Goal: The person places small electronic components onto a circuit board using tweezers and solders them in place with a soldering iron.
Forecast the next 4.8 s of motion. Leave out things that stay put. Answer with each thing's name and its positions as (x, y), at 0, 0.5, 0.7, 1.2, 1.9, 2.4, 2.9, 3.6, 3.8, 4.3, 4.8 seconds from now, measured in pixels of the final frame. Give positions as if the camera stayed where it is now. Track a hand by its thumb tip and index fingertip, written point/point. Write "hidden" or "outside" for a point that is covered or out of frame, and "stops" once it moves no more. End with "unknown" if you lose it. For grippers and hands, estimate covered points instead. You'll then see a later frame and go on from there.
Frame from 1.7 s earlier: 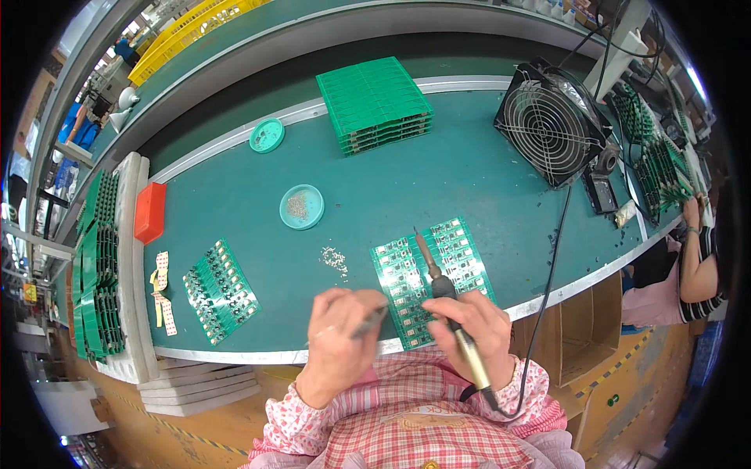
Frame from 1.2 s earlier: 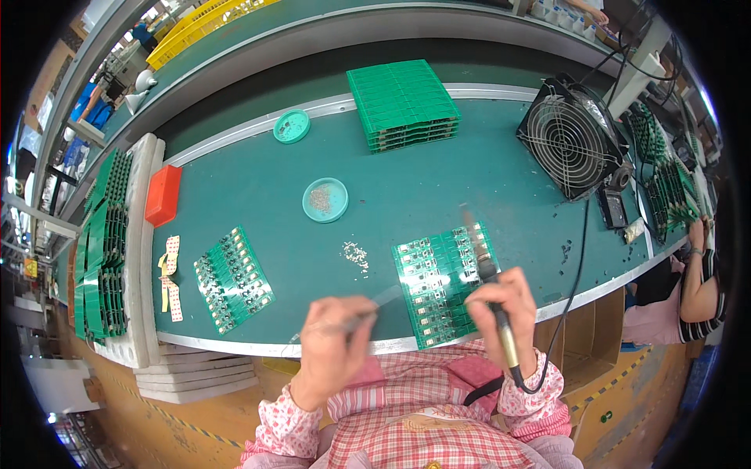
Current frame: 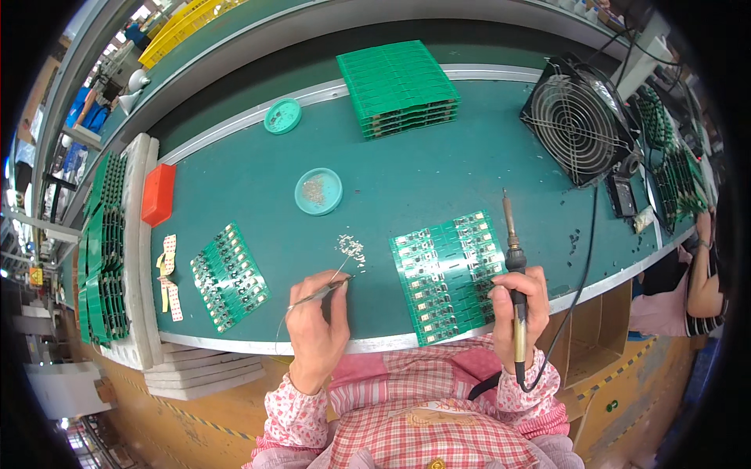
soldering iron: (518, 276) (474, 282) (465, 263) (485, 275) (481, 300) (471, 304) (501, 306) (489, 306) (481, 307) stops
metal tweezers: (319, 293) (366, 299) (370, 290) (369, 290) (353, 291) (337, 289) (378, 286) (383, 288) stops
thin solder wire: (296, 304) (341, 305) (340, 299) (339, 298) hidden hidden (344, 297) stops
green circuit board panel: (452, 277) (449, 273) (443, 260) stops
left hand: (340, 290)/(341, 280) (388, 296)/(392, 284) (392, 293)/(394, 279) (391, 288)/(395, 273) (377, 285)/(382, 274) (372, 282)/(368, 272) (392, 283)/(396, 272) stops
right hand: (492, 289)/(500, 280) (446, 316)/(460, 276) (437, 304)/(450, 259) (449, 303)/(468, 269) (457, 297)/(474, 274) (457, 301)/(465, 287) (494, 322)/(499, 300) (479, 305)/(481, 298) (465, 305)/(469, 296) (454, 314)/(462, 304) (462, 309)/(468, 300)

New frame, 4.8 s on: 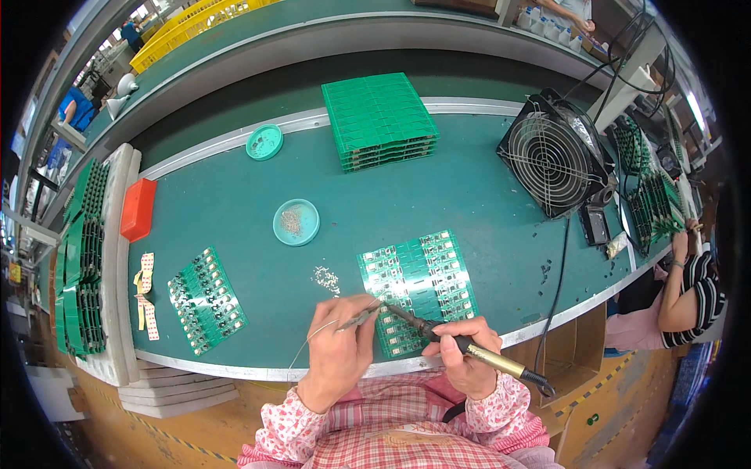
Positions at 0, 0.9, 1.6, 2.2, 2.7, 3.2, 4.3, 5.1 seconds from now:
soldering iron: (449, 338) (439, 347) (445, 336) (446, 307) (451, 319) stops
metal tweezers: (358, 319) (357, 319) (352, 316) (294, 317) (299, 311) (298, 313) (313, 314) (342, 312)
thin solder wire: (319, 329) (318, 328) (318, 325) (272, 325) (276, 324) (276, 323) (284, 325) (309, 322)
left hand: (370, 316)/(374, 303) (368, 316)/(374, 304) (366, 316)/(371, 302) (317, 316)/(315, 304) (321, 311)/(319, 302) (321, 312)/(320, 303) (332, 314)/(334, 303) (360, 310)/(364, 299)
right hand: (434, 338)/(440, 330) (423, 350)/(426, 342) (431, 343)/(433, 335) (426, 327)/(430, 303) (432, 330)/(434, 314) stops

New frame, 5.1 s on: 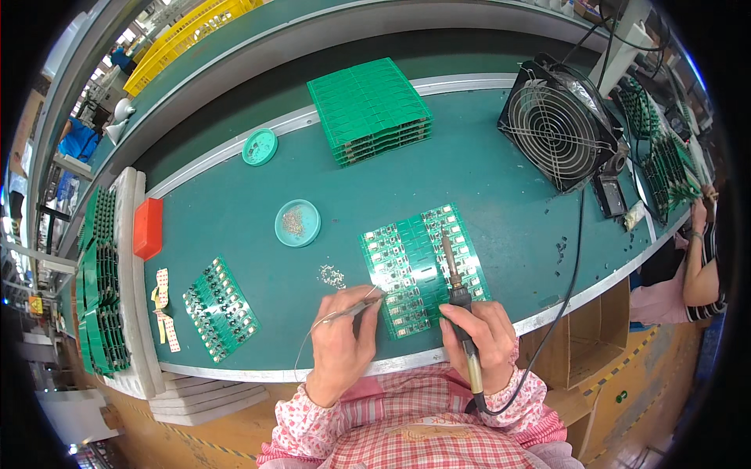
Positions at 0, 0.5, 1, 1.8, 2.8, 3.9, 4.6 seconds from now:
soldering iron: (462, 310) (477, 321) (476, 326) (476, 327) (460, 327) (448, 292) (457, 292)
metal tweezers: (352, 310) (357, 310) (360, 311) (363, 309) (364, 310) (355, 312) (307, 307)
thin solder wire: (319, 322) (322, 322) (322, 321) (322, 322) (322, 323) (319, 322) (287, 321)
left hand: (370, 306)/(373, 295) (373, 305)/(375, 294) (374, 307)/(378, 294) (375, 306)/(379, 293) (378, 307)/(380, 295) (372, 308)/(374, 295) (331, 306)/(329, 297)
right hand: (445, 322)/(444, 307) (456, 331)/(465, 318) (467, 346)/(476, 325) (464, 340)/(473, 324) (443, 328)/(450, 321) (426, 328)/(435, 294) (433, 319)/(442, 289)

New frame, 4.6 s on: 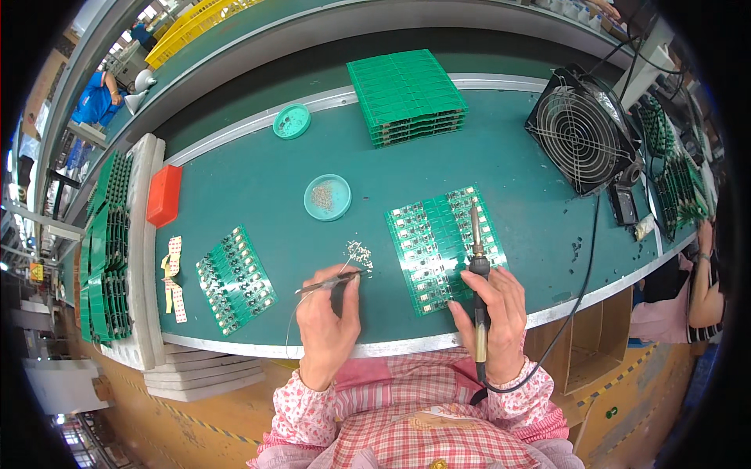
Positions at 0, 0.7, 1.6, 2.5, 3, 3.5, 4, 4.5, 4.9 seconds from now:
soldering iron: (479, 278) (481, 282) hidden (492, 302) (488, 304) (498, 317) (505, 320) (498, 321) (485, 318)
metal tweezers: (329, 283) hidden hidden (378, 291) (383, 294) (388, 296) stops
thin solder wire: (306, 295) hidden hidden (344, 301) (348, 302) stops

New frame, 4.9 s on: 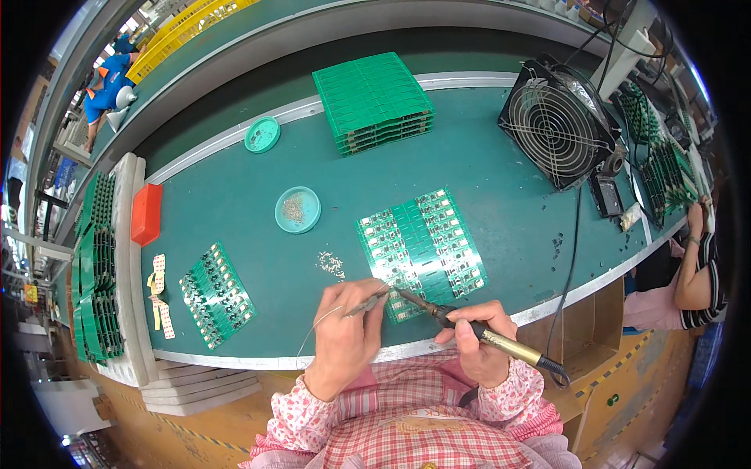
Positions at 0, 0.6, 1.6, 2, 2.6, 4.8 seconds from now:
soldering iron: (462, 322) (455, 327) (477, 318) (476, 318) (477, 323) (463, 334)
metal tweezers: (367, 303) (367, 304) (305, 299) (310, 303) (351, 313) hidden
thin solder wire: (325, 315) (323, 316) (283, 314) (285, 316) (325, 322) hidden
left hand: (379, 301)/(383, 288) (379, 301)/(384, 288) (327, 299)/(324, 289) (330, 301)/(329, 290) (370, 310)/(372, 301) unknown
right hand: (452, 324)/(455, 317) (446, 329)/(448, 321) (472, 323)/(476, 313) (473, 323)/(476, 314) (469, 324)/(472, 313) (454, 335)/(455, 327)

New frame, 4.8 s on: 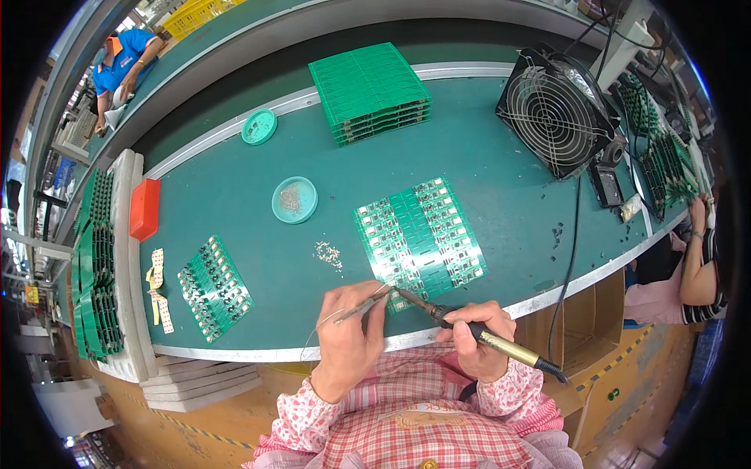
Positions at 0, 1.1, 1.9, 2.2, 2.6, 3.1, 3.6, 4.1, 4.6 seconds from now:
soldering iron: (462, 324) (551, 389) (489, 296) (488, 294) (488, 295) (487, 304) (487, 307) (488, 318) (480, 338)
metal tweezers: hidden (350, 306) (303, 293) (306, 293) (310, 292) (346, 315) (362, 316) (366, 313) (368, 311)
thin solder wire: hidden (328, 312) (284, 306) (287, 306) (288, 306) (322, 322) (329, 324) stops
right hand: (453, 325)/(455, 317) (575, 454)/(553, 397) (484, 301)/(488, 287) (484, 300)/(487, 288) (485, 303)/(487, 289) (485, 309)/(485, 298) (480, 308)/(482, 300) (486, 320)/(484, 311) (479, 344)/(476, 334)

